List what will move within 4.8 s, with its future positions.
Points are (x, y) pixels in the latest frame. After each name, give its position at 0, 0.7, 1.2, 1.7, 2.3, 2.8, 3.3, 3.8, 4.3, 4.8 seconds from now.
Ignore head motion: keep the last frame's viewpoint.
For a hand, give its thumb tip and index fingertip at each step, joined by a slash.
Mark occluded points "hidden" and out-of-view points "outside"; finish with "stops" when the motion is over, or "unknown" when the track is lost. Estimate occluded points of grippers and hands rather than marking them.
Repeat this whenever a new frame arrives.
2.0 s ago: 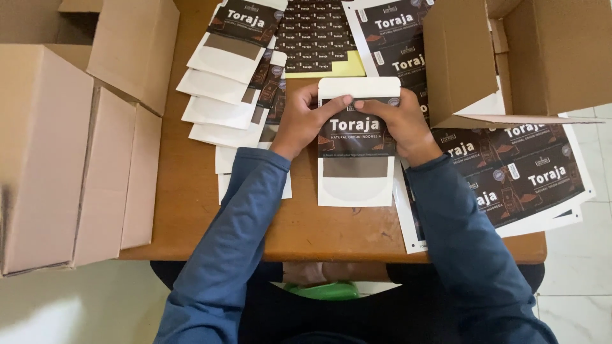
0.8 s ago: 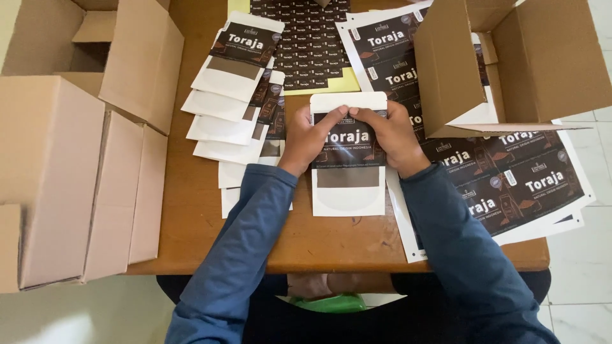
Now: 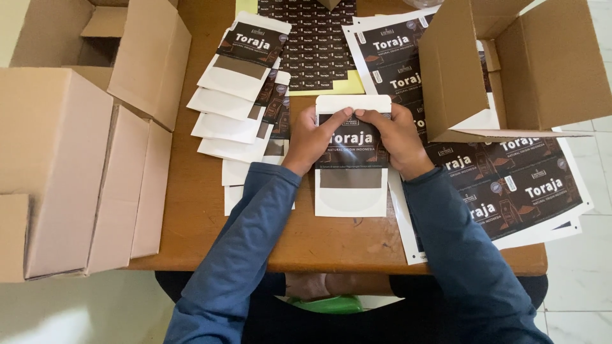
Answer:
left hand: (354, 105)/(346, 115) (355, 104)/(346, 119) (353, 97)/(343, 113) (348, 101)/(340, 115) (350, 98)/(340, 112) (347, 99)/(338, 110) (346, 97)/(338, 106) (348, 96)/(340, 103) (344, 94)/(337, 101) (341, 95)/(337, 103)

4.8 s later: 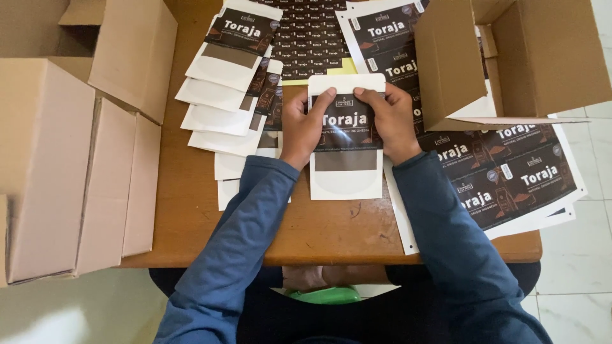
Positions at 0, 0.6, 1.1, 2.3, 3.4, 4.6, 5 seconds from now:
white pouch with dark Toraja label: (346, 138) (347, 137) (355, 146) (345, 153) stops
left hand: (336, 84)/(332, 93) (337, 85)/(331, 90) (331, 97)/(325, 108) (317, 128)/(316, 114) (314, 128)/(320, 114) (316, 128)/(326, 113) (315, 128)/(327, 113)
right hand: (352, 86)/(355, 91) (346, 86)/(351, 91) (359, 100)/(375, 75) (336, 126)/(327, 116) (338, 127)/(331, 117) stops

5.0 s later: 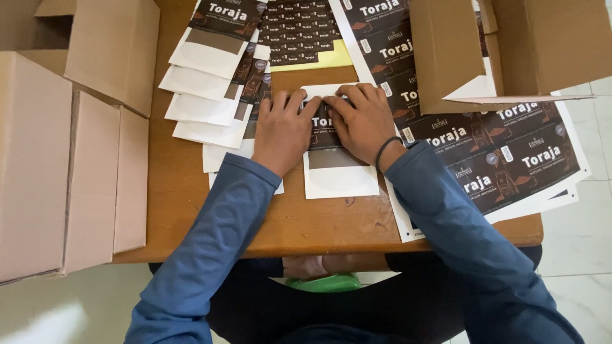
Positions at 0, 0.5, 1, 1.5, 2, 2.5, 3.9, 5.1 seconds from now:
left hand: (308, 115)/(319, 99) (308, 114)/(321, 101) (308, 116)/(323, 100) (309, 116)/(326, 99) (310, 119)/(324, 101) (312, 118)/(327, 100) (322, 115)/(334, 100) (327, 115)/(337, 100)
right hand: (332, 111)/(327, 101) (333, 111)/(328, 100) (335, 113)/(330, 100) (336, 114)/(331, 100) (338, 111)/(334, 99) (339, 114)/(338, 99) (345, 107)/(340, 99) (350, 108)/(346, 99)

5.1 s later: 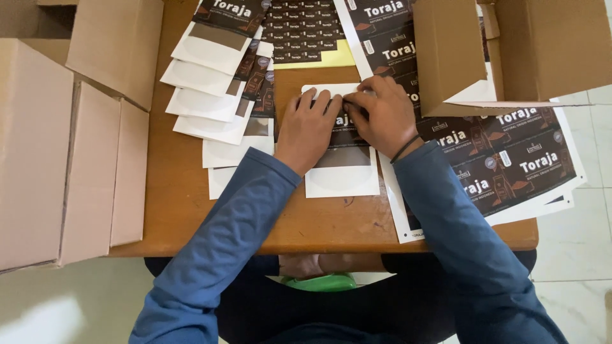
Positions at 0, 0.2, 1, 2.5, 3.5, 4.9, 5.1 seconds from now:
left hand: (328, 115)/(339, 100) (328, 113)/(340, 100) (328, 114)/(343, 100) (336, 113)/(349, 100) (338, 113)/(353, 99) (341, 112)/(356, 97) (337, 110)/(346, 88)
right hand: (351, 108)/(347, 99) (352, 106)/(348, 99) (354, 107)/(353, 98) (359, 104)/(356, 97) (359, 103)/(361, 96) (365, 100)/(366, 98) (366, 94)/(375, 85)

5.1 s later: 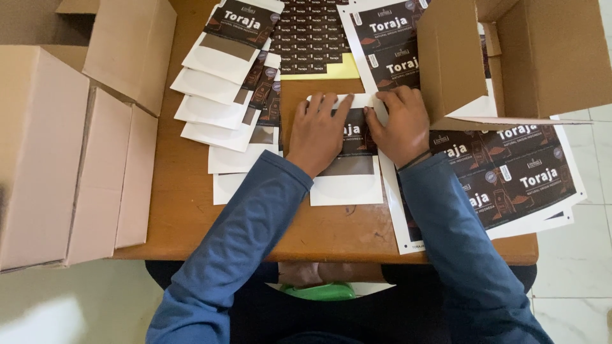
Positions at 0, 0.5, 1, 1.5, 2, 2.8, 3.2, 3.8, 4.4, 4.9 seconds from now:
white pouch with dark Toraja label: (345, 150) (344, 152) (342, 147) (335, 133) (336, 137) (339, 128) (326, 122) (302, 100) (340, 139) (341, 135)
left hand: (341, 120)/(350, 99) (352, 121)/(333, 94) (350, 103)/(346, 83) (329, 80)/(294, 50) (333, 86)/(317, 69) (326, 79)/(320, 71) (308, 70)/(259, 38) (265, 54)/(217, 41) (339, 85)/(328, 84) (252, 60)/(214, 30)
right hand: (370, 106)/(379, 98) (370, 107)/(379, 98) (362, 110)/(370, 98) (357, 94)/(365, 103) (334, 86)/(335, 85) (344, 77)/(343, 85) (343, 79)/(340, 82) (349, 83)/(343, 84) (340, 87)/(344, 87) (343, 84)/(345, 86)

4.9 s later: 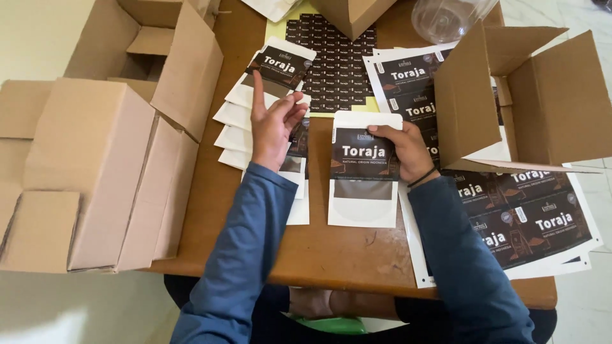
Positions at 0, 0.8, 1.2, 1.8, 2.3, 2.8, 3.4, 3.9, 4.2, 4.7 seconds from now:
left hand: (290, 100)/(259, 74) (361, 131)/(355, 123) (356, 118)/(353, 120) (356, 121)/(352, 132) (350, 121)/(345, 126) (348, 119)/(345, 122) (354, 113)/(352, 119) (360, 121)/(355, 123) (366, 124)/(361, 126) (365, 121)/(359, 131)

